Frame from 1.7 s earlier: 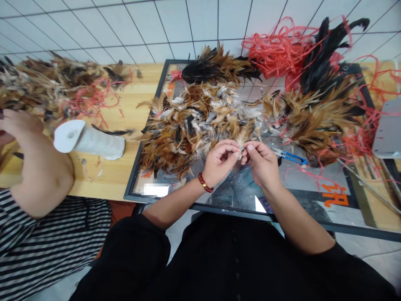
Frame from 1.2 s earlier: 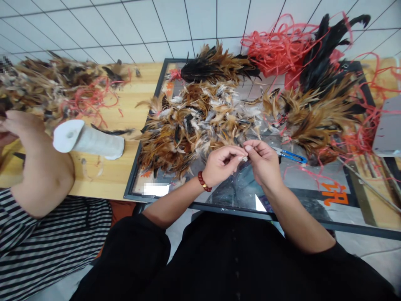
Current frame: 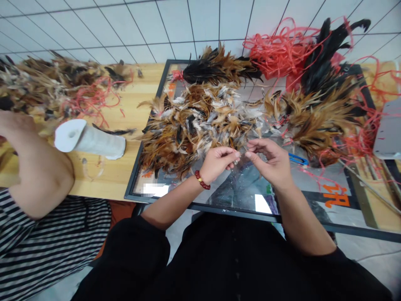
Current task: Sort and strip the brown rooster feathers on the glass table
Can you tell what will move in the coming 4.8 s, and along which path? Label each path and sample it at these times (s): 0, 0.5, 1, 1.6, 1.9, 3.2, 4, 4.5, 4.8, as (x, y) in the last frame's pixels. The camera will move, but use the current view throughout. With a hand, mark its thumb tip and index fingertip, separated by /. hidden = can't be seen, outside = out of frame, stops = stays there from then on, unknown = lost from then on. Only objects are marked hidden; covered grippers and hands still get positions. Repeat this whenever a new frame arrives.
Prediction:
left hand: (243, 153)/(239, 159) (245, 156)/(236, 155) (241, 159)/(236, 143) (234, 155)/(240, 145) (236, 156)/(243, 144) (236, 151)/(232, 154) (241, 156)/(237, 158) (241, 151)/(234, 149) (241, 153)/(236, 150)
right hand: (244, 154)/(246, 143) (245, 157)/(245, 162) (241, 162)/(236, 144) (240, 152)/(236, 156) (239, 154)/(241, 156) (246, 151)/(245, 156) (247, 151)/(245, 155) (243, 153)/(242, 159) (242, 154)/(242, 155)

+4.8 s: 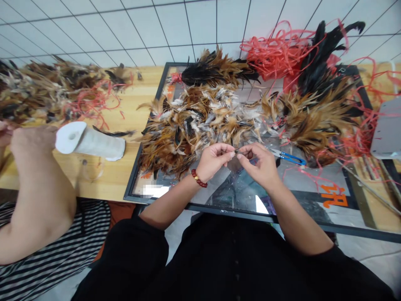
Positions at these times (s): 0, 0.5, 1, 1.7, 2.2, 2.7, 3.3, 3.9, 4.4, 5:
small brown feather tuft: (237, 152) (237, 154) (236, 156) (235, 153) (236, 156) (239, 152) (239, 141) (260, 152) (310, 135) hidden
left hand: (239, 154)/(234, 151) (236, 158)/(235, 160) (239, 155)/(234, 156) (231, 155)/(234, 155) (232, 154)/(234, 157) (233, 160)/(234, 155) (225, 139)/(220, 142) (240, 152)/(235, 156) (240, 157)/(237, 157) (225, 139)/(224, 144)
right hand: (240, 155)/(240, 156) (239, 155)/(237, 156) (241, 155)/(238, 158) (237, 155)/(229, 153) (237, 156)/(234, 159) (247, 151)/(242, 152) (235, 157)/(234, 158) (245, 150)/(246, 153) (292, 130)/(289, 126) (271, 125)/(269, 125)

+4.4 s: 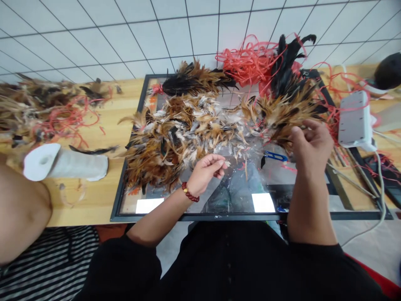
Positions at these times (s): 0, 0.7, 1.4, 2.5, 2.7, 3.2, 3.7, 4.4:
brown and cream feather tuft: hidden hidden hidden hidden (247, 101) (266, 110) hidden hidden
left hand: (226, 161)/(224, 162) (209, 146)/(210, 150) (208, 146)/(209, 150) (208, 145)/(210, 150) (209, 146)/(211, 151) (213, 150)/(215, 150) (212, 149)/(213, 149) (218, 152)/(218, 155)
right hand: (269, 131)/(267, 127) (252, 127)/(250, 127) (309, 53)/(301, 59) unknown

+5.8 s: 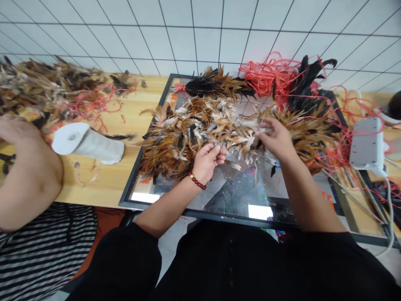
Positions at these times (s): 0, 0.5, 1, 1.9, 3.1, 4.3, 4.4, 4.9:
brown feather tuft with white base: hidden hidden (254, 131) (249, 133) (219, 146) (229, 147) (228, 147) (238, 155)
left hand: (224, 144)/(220, 147) (225, 145)/(221, 148) (231, 149)/(225, 155) (235, 156)/(231, 161) (226, 146)/(224, 147) (232, 155)/(230, 157) (232, 154)/(230, 157) (237, 163)/(240, 165)
right hand: (255, 132)/(257, 127) (250, 134)/(244, 135) (245, 138)/(249, 140) (252, 139)/(246, 134) (227, 159)/(224, 147) (237, 152)/(235, 147) (235, 152)/(236, 147) (236, 158)/(237, 160)

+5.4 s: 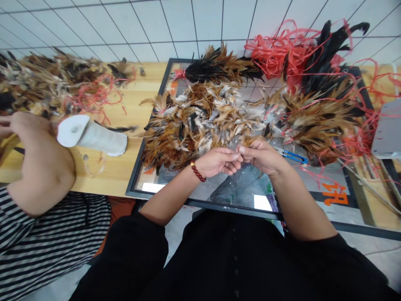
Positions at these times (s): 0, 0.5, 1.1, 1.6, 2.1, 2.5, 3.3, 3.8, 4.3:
brown feather tuft with white base: (243, 145) (245, 141) (244, 141) (234, 144) (235, 145) (237, 142) (231, 142) (233, 141) (239, 145)
left hand: (243, 156)/(242, 160) (245, 149)/(240, 155) (243, 149)/(234, 142) (237, 145)/(232, 144) (234, 141)/(231, 142) (236, 145)/(238, 142) (237, 142)/(233, 150) (236, 141)/(234, 149) (241, 147)/(237, 156)
right hand: (239, 149)/(241, 155) (242, 141)/(246, 150) (237, 142)/(238, 147) (236, 150)/(230, 139) (237, 146)/(232, 148) (236, 142)/(238, 155) (235, 151)/(226, 135) (240, 145)/(231, 133) (241, 142)/(241, 148)

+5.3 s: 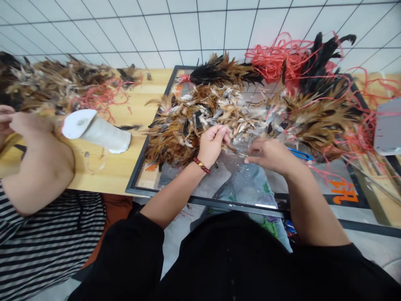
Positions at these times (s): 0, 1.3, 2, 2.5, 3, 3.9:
brown feather tuft with white base: (236, 149) (247, 136) (242, 138) hidden hidden hidden
left hand: (228, 124)/(230, 132) (245, 138)/(240, 151) (249, 134)/(244, 146) (226, 118)/(225, 133) (222, 117)/(222, 131) (233, 124)/(232, 135)
right hand: (246, 158)/(250, 158) (245, 141)/(245, 133) (245, 144)/(236, 138) (248, 132)/(241, 131) (252, 132)/(248, 131) (256, 139)/(261, 140)

